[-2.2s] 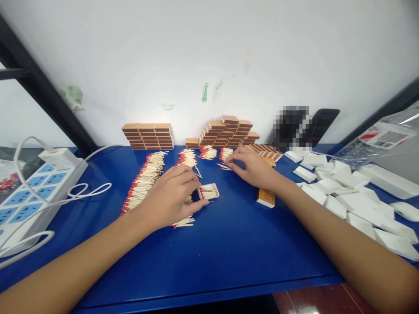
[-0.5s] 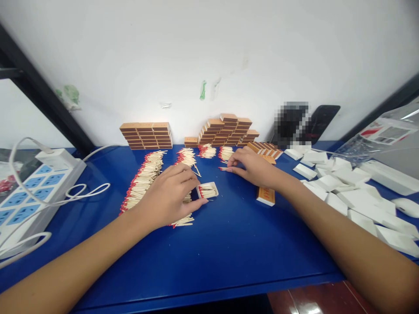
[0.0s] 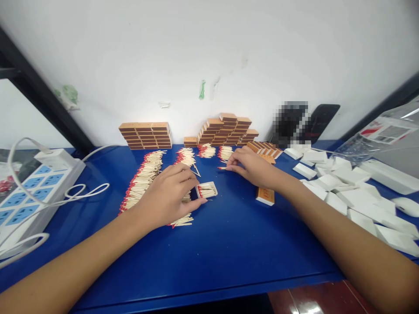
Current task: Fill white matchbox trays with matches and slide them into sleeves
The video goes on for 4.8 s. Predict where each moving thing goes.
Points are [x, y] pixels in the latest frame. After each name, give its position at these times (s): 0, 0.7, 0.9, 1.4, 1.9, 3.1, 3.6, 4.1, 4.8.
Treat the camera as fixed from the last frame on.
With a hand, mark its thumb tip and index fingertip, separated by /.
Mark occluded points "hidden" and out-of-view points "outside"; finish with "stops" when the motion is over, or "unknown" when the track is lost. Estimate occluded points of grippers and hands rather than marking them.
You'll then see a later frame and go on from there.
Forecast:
small bunch of red-tipped matches: [223, 168] [222, 169] [222, 169] [222, 170] [222, 171] [218, 172] [219, 172] [218, 173] [216, 176]
right hand: [227, 166]/[230, 170] [226, 168]/[229, 171] [226, 168]/[229, 171] [226, 168]/[229, 172] [226, 169]/[230, 172] [223, 171]/[227, 174] [223, 171]/[227, 174] [223, 171]/[227, 174] [220, 175]/[224, 177]

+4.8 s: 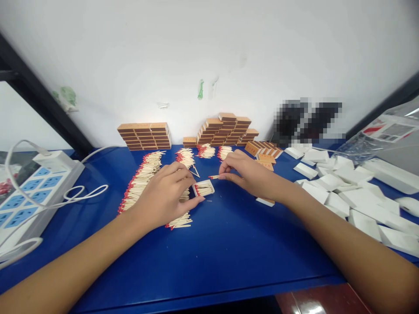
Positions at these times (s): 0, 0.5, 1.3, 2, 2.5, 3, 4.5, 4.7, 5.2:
small bunch of red-tipped matches: [215, 177] [205, 189] hidden hidden hidden hidden hidden hidden hidden
small bunch of red-tipped matches: hidden hidden [226, 163] [225, 163] [224, 166] [224, 165] [206, 189] [205, 190] hidden
right hand: [219, 175]/[224, 178] [208, 188]/[211, 191] [228, 164]/[230, 165] [229, 162]/[229, 163] [226, 164]/[227, 166] [234, 164]/[236, 166] [210, 185]/[211, 187] [211, 182]/[213, 182] [227, 161]/[225, 160]

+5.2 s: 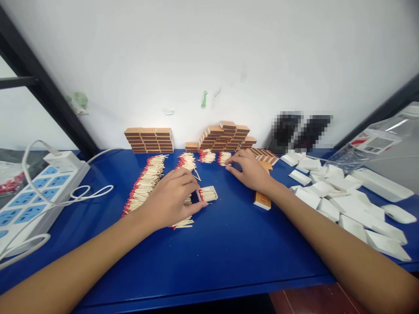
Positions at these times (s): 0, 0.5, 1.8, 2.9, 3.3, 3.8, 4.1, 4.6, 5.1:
small bunch of red-tipped matches: [225, 163] [226, 166] [227, 169] [207, 190] [207, 193] hidden hidden hidden hidden
right hand: [227, 166]/[225, 165] [230, 166]/[231, 168] [230, 168]/[232, 170] [209, 187]/[211, 191] [210, 188]/[212, 192] [215, 180]/[215, 184] [229, 166]/[229, 167] stops

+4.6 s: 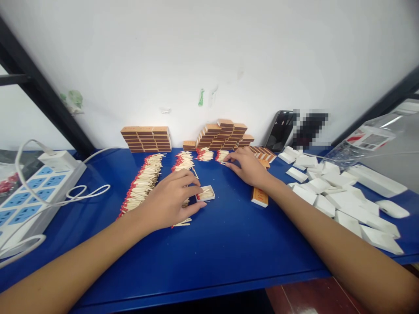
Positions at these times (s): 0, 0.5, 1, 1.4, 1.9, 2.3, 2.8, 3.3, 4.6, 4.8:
small bunch of red-tipped matches: [223, 162] [223, 163] [221, 164] [206, 192] [206, 191] [206, 192] [206, 191] [206, 192] hidden hidden
left hand: [205, 203]/[203, 197] [205, 200]/[203, 194] [205, 199]/[203, 184] [205, 204]/[199, 191] [205, 202]/[199, 194] [206, 203]/[201, 194] [206, 205]/[206, 200] [205, 203]/[203, 198] [203, 200]/[200, 193] [203, 199]/[200, 190]
right hand: [227, 163]/[225, 164] [227, 163]/[227, 164] [226, 164]/[227, 167] [212, 189]/[214, 192] [213, 191]/[216, 191] [212, 192]/[216, 194] [212, 190]/[212, 192] [211, 191]/[210, 193] [266, 168]/[264, 164] [265, 169]/[264, 166]

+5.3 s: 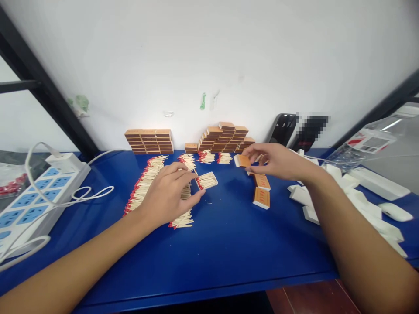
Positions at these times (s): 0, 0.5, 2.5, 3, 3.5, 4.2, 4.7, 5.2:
orange matchbox sleeve: [243, 160] [222, 175] hidden [256, 168] stops
orange matchbox: [262, 198] [262, 198] [262, 198] [262, 198] [262, 198] [260, 200] [258, 187] [258, 180]
orange matchbox: [262, 182] [262, 182] [262, 182] [275, 181] [264, 162] [258, 163] stops
left hand: [203, 190]/[200, 180] [202, 188]/[199, 177] [203, 192]/[205, 182] [204, 193]/[204, 186] [205, 193]/[205, 188] [204, 194]/[205, 189] stops
right hand: [246, 170]/[244, 160] [227, 183]/[220, 171] unknown

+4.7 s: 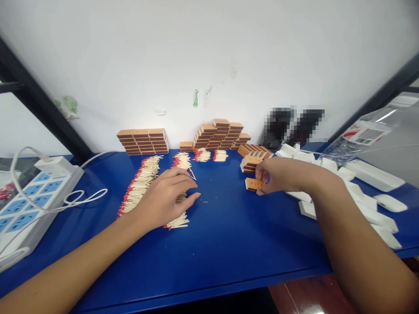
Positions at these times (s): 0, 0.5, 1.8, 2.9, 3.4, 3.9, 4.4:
orange matchbox: [254, 184] [254, 177] [255, 173] [252, 172] [232, 178] stops
orange matchbox: [253, 160] [253, 160] [252, 163] [253, 165] [242, 166] [253, 163] [254, 162]
orange matchbox: [249, 170] [249, 170] [251, 178] [252, 177] [242, 175] [245, 170] [245, 171]
right hand: [260, 193]/[261, 183] [265, 174]/[266, 164] [253, 182]/[255, 167] [249, 184]/[246, 164] [232, 176]/[228, 165] [240, 176]/[243, 165] [246, 166]/[246, 164]

